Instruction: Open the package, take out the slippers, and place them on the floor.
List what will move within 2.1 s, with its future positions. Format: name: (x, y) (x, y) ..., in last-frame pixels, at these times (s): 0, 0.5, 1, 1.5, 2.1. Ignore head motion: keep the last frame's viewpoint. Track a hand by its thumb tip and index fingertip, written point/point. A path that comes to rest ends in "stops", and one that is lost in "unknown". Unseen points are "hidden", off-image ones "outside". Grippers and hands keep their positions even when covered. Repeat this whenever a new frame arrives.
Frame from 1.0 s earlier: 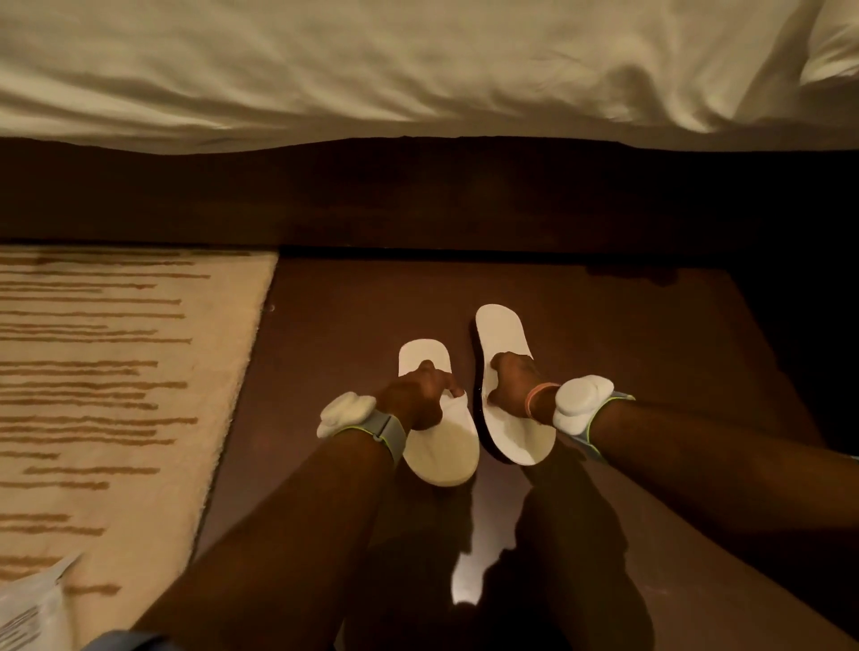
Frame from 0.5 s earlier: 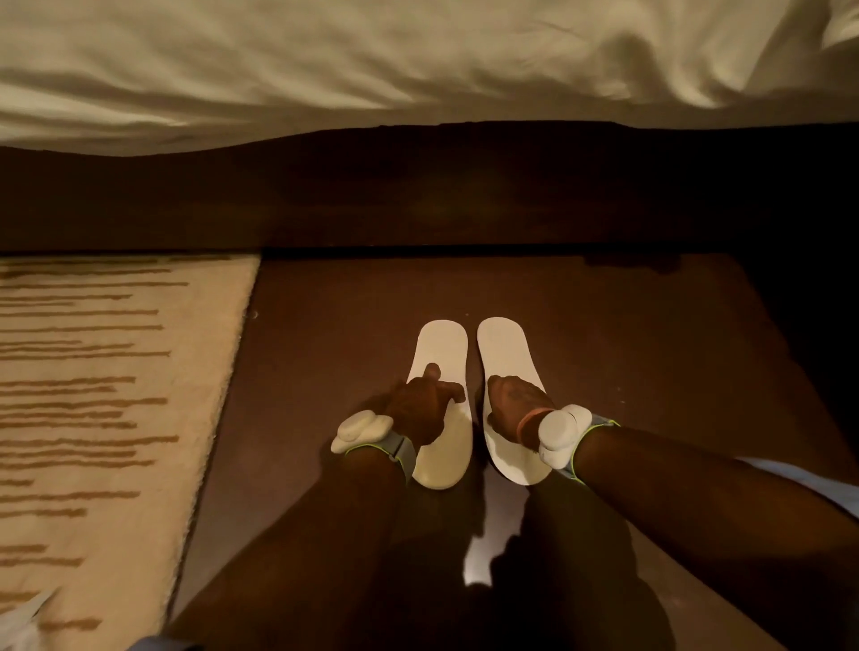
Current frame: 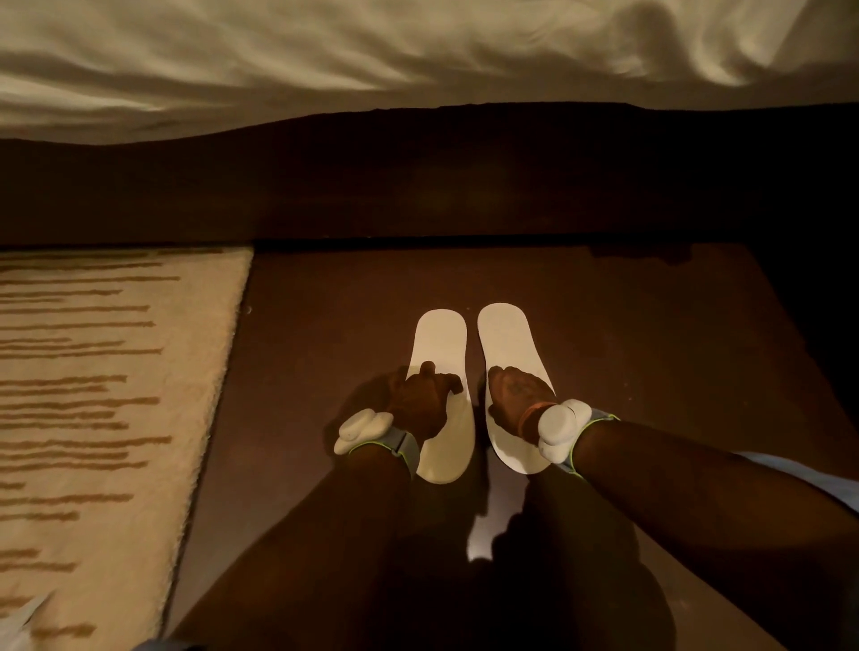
left hand: (432, 401)/(457, 382) (444, 386)/(446, 368) (442, 397)/(457, 373) (444, 405)/(457, 372) (454, 392)/(448, 362)
right hand: (498, 397)/(497, 386) (497, 386)/(498, 375) (495, 386)/(497, 372) (496, 388)/(499, 372) (500, 389)/(502, 367)

